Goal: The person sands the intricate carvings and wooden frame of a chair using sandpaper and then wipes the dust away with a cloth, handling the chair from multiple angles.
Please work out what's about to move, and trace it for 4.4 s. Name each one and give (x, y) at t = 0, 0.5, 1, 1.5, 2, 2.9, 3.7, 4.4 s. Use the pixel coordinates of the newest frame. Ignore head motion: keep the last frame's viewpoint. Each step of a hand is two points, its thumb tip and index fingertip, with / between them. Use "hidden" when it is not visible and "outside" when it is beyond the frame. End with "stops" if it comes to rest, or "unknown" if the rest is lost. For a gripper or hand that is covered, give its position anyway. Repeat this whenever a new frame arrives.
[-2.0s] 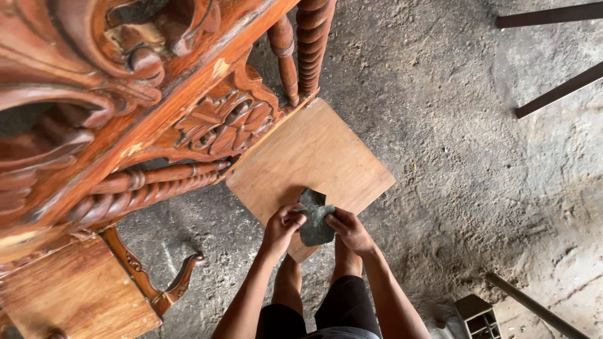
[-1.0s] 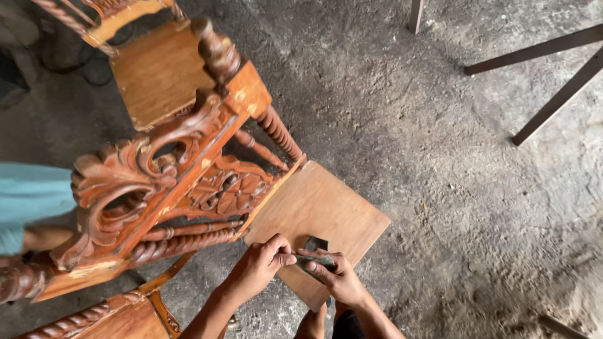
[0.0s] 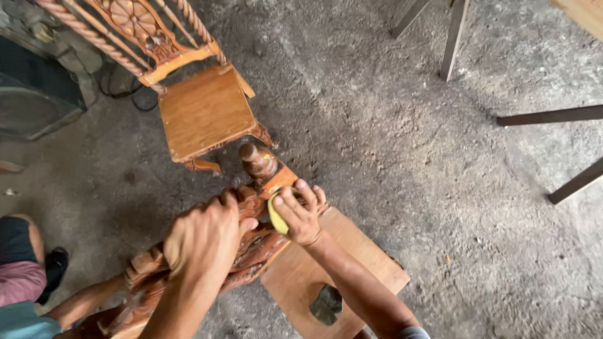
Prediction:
folded dark sandpaper with yellow backing: (279, 211) (305, 202) (281, 190) (282, 180) (283, 192) (279, 201) (286, 189) (283, 184)
left hand: (254, 227)/(219, 211) (246, 221)/(223, 187) (256, 220)/(233, 189) (236, 210)/(230, 193) (227, 202)/(220, 181) (246, 215)/(227, 201) (226, 203)/(218, 193) (232, 205)/(214, 200)
right hand: (274, 213)/(275, 199) (289, 204)/(298, 192) (275, 200)/(285, 175) (277, 196)/(284, 173) (272, 201)/(280, 182) (256, 199)/(270, 177) (277, 201)/(279, 184) (274, 200)/(275, 179)

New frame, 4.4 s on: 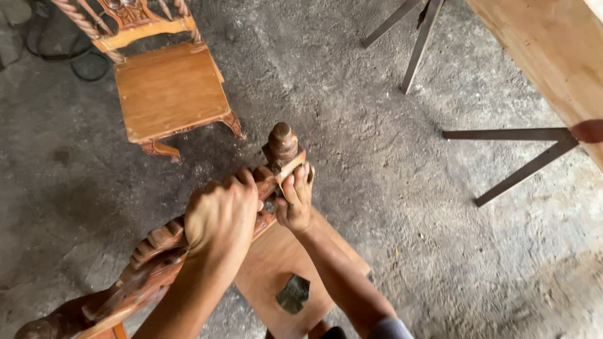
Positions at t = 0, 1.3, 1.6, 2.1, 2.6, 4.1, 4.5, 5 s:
folded dark sandpaper with yellow backing: (295, 177) (311, 196) (288, 194) (283, 173) (274, 179) (306, 159) (353, 282) outside
left hand: (251, 194)/(233, 186) (241, 190)/(231, 188) (243, 191)/(235, 186) (241, 190)/(235, 192) (238, 184)/(231, 184) (232, 188)/(227, 188) (240, 192)/(226, 173) (260, 255)/(240, 221)
right hand: (282, 192)/(290, 171) (297, 211)/(307, 190) (279, 207)/(290, 187) (273, 195)/(287, 177) (272, 191)/(280, 184) (292, 182)/(309, 158) (347, 287)/(348, 269) outside

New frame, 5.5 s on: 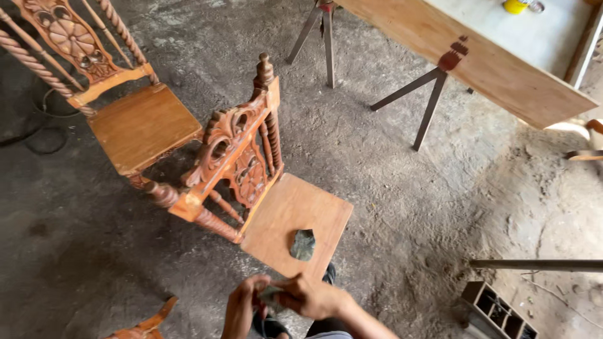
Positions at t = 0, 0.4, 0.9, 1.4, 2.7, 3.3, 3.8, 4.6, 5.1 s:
folded dark sandpaper with yellow backing: (272, 295) (276, 292) (306, 214) (282, 172) (246, 164) (239, 145) (234, 147) (262, 123) (250, 129)
left hand: (252, 285)/(269, 287) (263, 295)/(260, 294) (288, 206)/(280, 200) (264, 116)/(262, 99) (235, 114)/(237, 117) (227, 106)/(233, 114) stops
right hand: (279, 301)/(266, 294) (284, 300)/(271, 291) (311, 226)/(298, 219) (280, 171)/(273, 179) (239, 158)/(242, 156) (238, 144)/(242, 136) (231, 150)/(240, 138) (255, 128)/(261, 120) (241, 135)/(251, 123)

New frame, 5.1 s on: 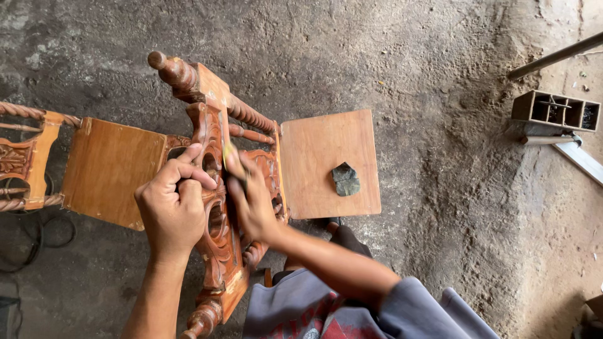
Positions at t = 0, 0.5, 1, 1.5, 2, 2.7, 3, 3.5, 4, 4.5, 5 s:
folded dark sandpaper with yellow backing: (234, 165) (272, 239) (241, 222) (242, 207) (244, 218) (245, 225) (247, 227) (241, 179) (238, 171) (235, 156) (235, 186)
right hand: (232, 182)/(226, 156) (276, 248)/(263, 229) (242, 233)/(241, 209) (243, 219)/(244, 196) (245, 233)/(243, 207) (247, 241)/(240, 216) (247, 245)/(242, 219) (241, 192)/(237, 168) (241, 179)/(239, 154) (235, 172)/(232, 148) (232, 193)/(226, 164)

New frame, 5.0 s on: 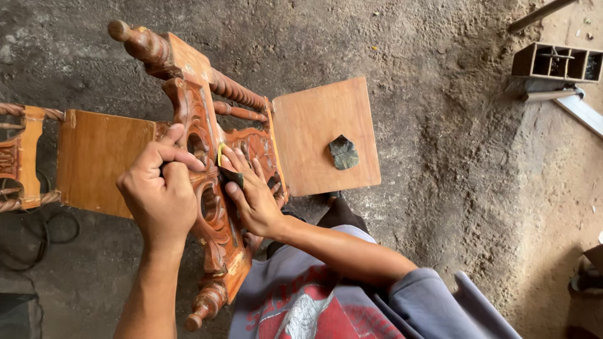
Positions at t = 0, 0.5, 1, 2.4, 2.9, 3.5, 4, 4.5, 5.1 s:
folded dark sandpaper with yellow backing: (228, 169) (220, 149) (227, 169) (415, 203) (395, 240) (371, 308) (212, 280) hidden hidden
left hand: (171, 161)/(190, 163) (167, 163)/(188, 167) (173, 164)/(191, 163) (414, 300)/(405, 270) (376, 273)/(357, 254) (335, 314)/(327, 310) (181, 222)/(120, 175) (409, 245)/(407, 204) (425, 229)/(419, 179)
right hand: (226, 177)/(217, 148) (225, 162)/(217, 134) (226, 177)/(218, 148) (424, 213)/(410, 197) (410, 239)/(407, 248) (375, 306)/(358, 278) (209, 288)/(199, 272) (215, 297)/(201, 276) (316, 277)/(323, 250)

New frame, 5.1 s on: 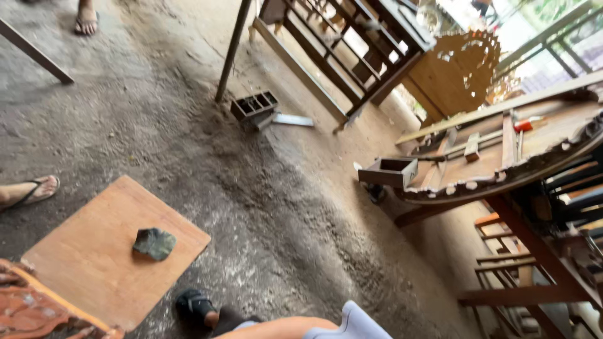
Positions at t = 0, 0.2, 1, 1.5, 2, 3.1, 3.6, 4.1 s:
folded dark sandpaper with yellow backing: hidden hidden outside outside outside (185, 273) (189, 270) (183, 271)
left hand: (206, 139)/(176, 118) (189, 159)/(157, 139) (31, 334)/outside (36, 329)/outside (32, 327)/outside outside (165, 288)/(147, 281) (171, 293)/(150, 298)
right hand: (202, 243)/(183, 215) (201, 252)/(180, 224) outside outside outside (192, 287)/(173, 276) (204, 266)/(183, 278) (198, 287)/(170, 281)

